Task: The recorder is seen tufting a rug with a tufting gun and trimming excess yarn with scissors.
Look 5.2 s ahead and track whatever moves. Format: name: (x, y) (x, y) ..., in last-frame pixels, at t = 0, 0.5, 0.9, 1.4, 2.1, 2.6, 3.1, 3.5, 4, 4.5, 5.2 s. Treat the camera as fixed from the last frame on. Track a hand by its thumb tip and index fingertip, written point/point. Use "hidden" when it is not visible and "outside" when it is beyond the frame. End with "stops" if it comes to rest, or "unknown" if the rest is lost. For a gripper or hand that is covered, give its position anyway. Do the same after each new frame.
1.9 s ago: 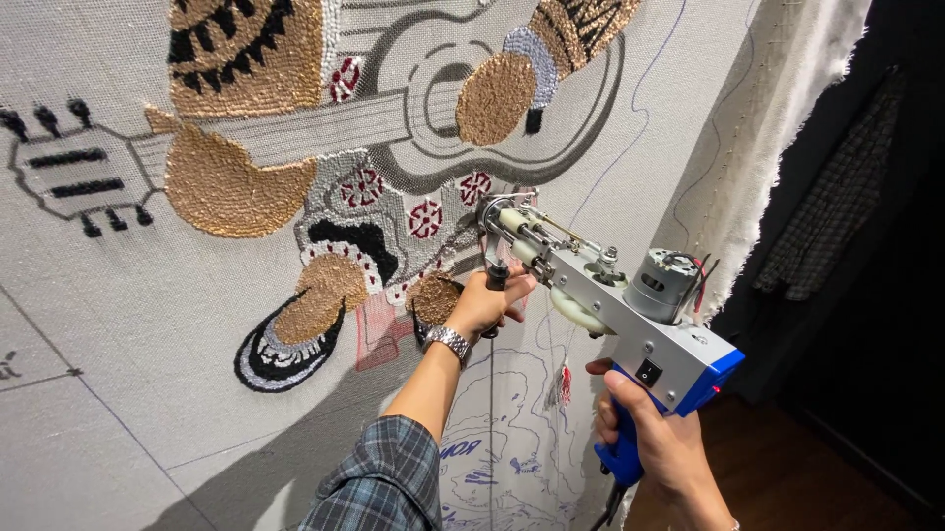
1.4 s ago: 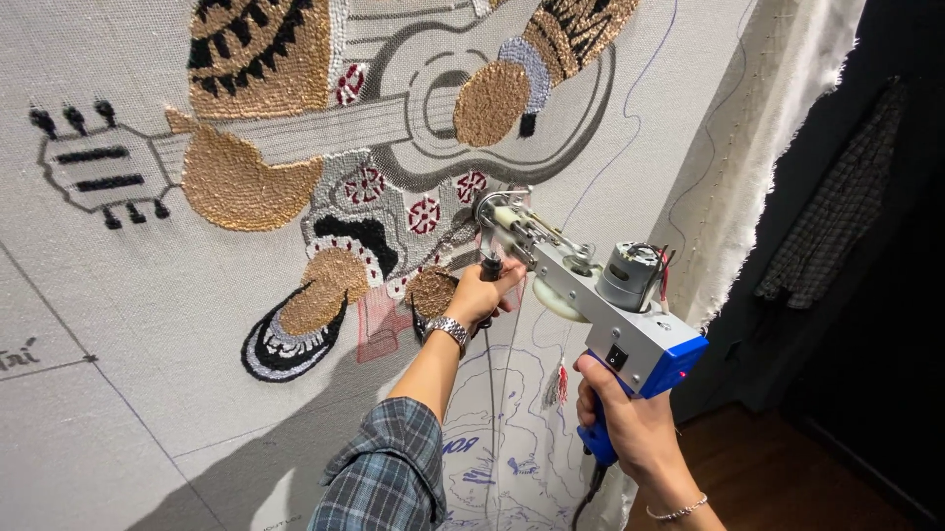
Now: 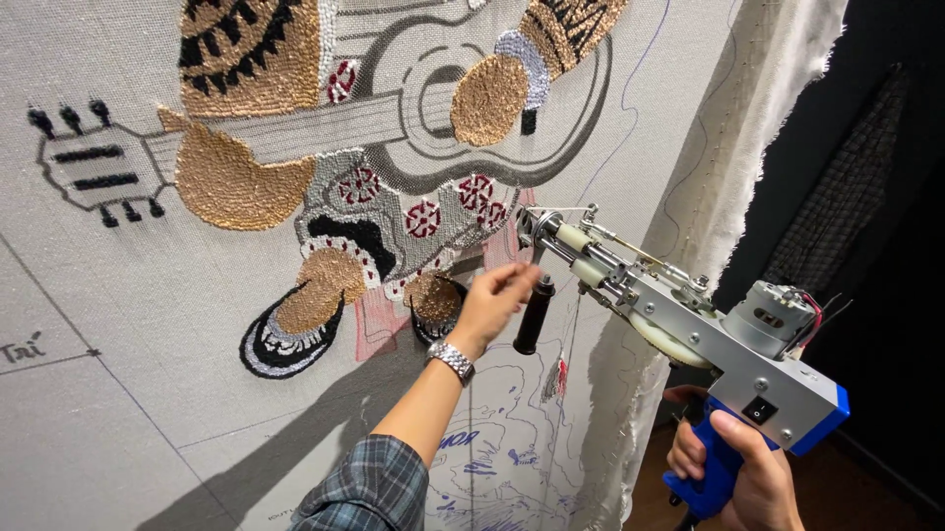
blue and silver tufting gun: (697, 339) (684, 341) (674, 343) (672, 345) (663, 344) (659, 342) (658, 338) (621, 329) (594, 320) (583, 323) (579, 331)
left hand: (536, 275)/(539, 283) (484, 230)/(491, 233) (489, 252)/(477, 252) (477, 230)/(474, 227) (508, 276)/(497, 275) (555, 326)/(547, 303) (553, 321)/(547, 307) (528, 308)/(524, 303) (493, 292)/(478, 290) (473, 290)/(461, 293) (469, 286)/(457, 294)
right hand: (720, 414)/(673, 398) (704, 411)/(660, 396) (690, 413)/(648, 397) (686, 413)/(646, 402) (677, 413)/(639, 402) (669, 406)/(632, 397) (668, 401)/(631, 395) (617, 382)/(591, 381) (586, 364)/(552, 366) (569, 367)/(537, 371) (562, 379)/(542, 387)

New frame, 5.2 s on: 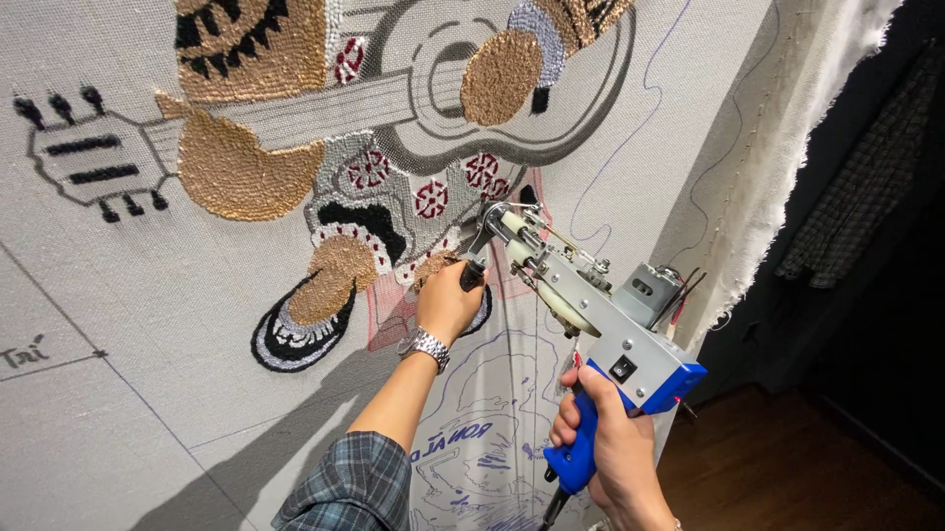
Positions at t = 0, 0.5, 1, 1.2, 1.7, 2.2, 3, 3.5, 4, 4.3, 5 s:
blue and silver tufting gun: (605, 322) (605, 325) (597, 321) (599, 318) (602, 319) (605, 320) (711, 335) (715, 334) (703, 341) (693, 340) (679, 328)
left hand: (487, 274)/(474, 281) (492, 269)/(480, 271) (494, 262)/(483, 267) (494, 260)/(482, 265) (494, 258)/(481, 265) (495, 255)/(483, 263) (586, 296)/(591, 301) (513, 225)/(494, 207) (509, 243)/(504, 253) (555, 290)/(539, 274) (572, 309)/(553, 292)
right hand: (589, 374)/(567, 381) (585, 376)/(570, 381) (578, 370)/(570, 373) (577, 369)/(571, 374) (578, 369)/(571, 375) (580, 373)/(573, 371) (737, 411)/(679, 396) (742, 413)/(683, 392) (725, 414)/(673, 400) (716, 416)/(665, 402) (693, 397)/(649, 388)

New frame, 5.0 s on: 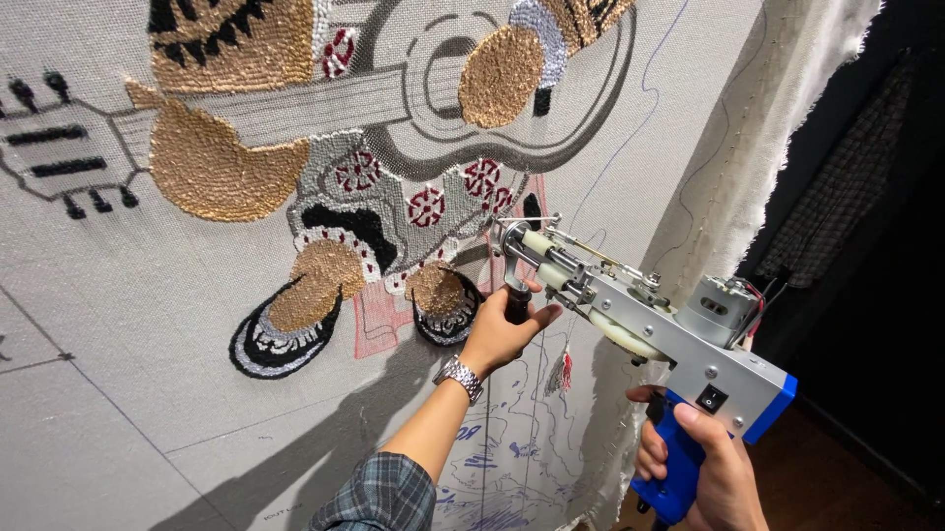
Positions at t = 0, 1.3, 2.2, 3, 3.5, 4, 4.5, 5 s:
blue and silver tufting gun: (664, 333) (596, 318) (620, 321) (710, 342) (700, 341) (691, 343) (677, 330) (667, 324)
left hand: (557, 314)/(537, 297) (488, 284)/(477, 291) (517, 287)/(515, 279) (523, 264)/(506, 249) (487, 221)/(483, 217) (512, 264)/(500, 271) (558, 301)/(551, 291) (553, 299)/(543, 290)
right hand: (680, 406)/(635, 396) (593, 378)/(566, 385) (626, 387)/(589, 380) (741, 424)/(676, 402) (728, 425)/(669, 404) (716, 423)/(660, 406) (700, 411)/(643, 393) (689, 403)/(636, 389)

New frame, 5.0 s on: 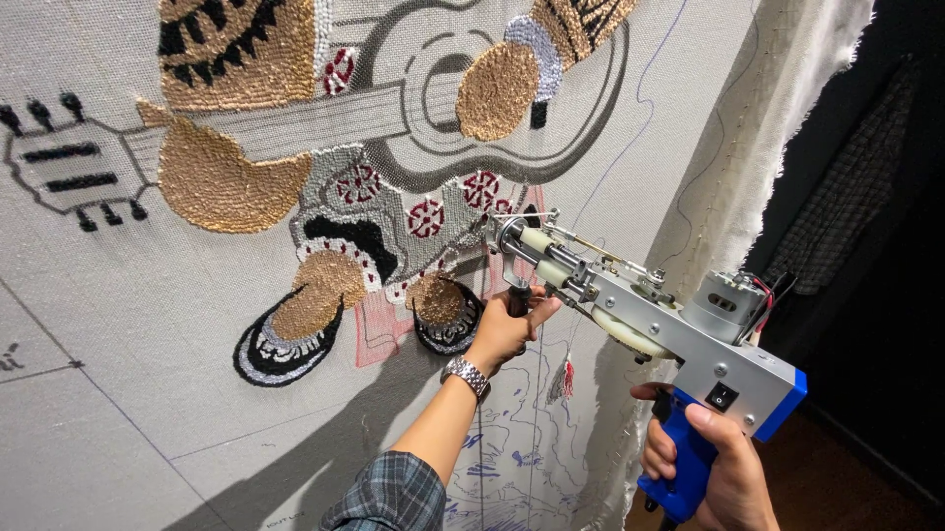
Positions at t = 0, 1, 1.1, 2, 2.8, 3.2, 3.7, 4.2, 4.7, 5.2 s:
blue and silver tufting gun: (669, 330) (612, 318) (610, 318) (618, 311) (681, 320) (698, 325) (708, 328) (702, 331) (684, 326) (682, 326)
left hand: (556, 307)/(546, 298) (506, 280)/(491, 285) (505, 279)/(491, 285) (508, 273)/(498, 276) (564, 293)/(554, 284) (569, 290)/(569, 298) (474, 209)/(501, 215) (515, 285)/(526, 279) (562, 314)/(560, 302) (559, 315)/(554, 320)
right hand: (690, 408)/(639, 395) (610, 369)/(572, 381) (609, 369)/(574, 381) (617, 365)/(576, 378) (711, 396)/(640, 385) (728, 406)/(653, 389) (741, 409)/(669, 388) (727, 409)/(664, 391) (706, 399)/(647, 387) (706, 397)/(648, 388)

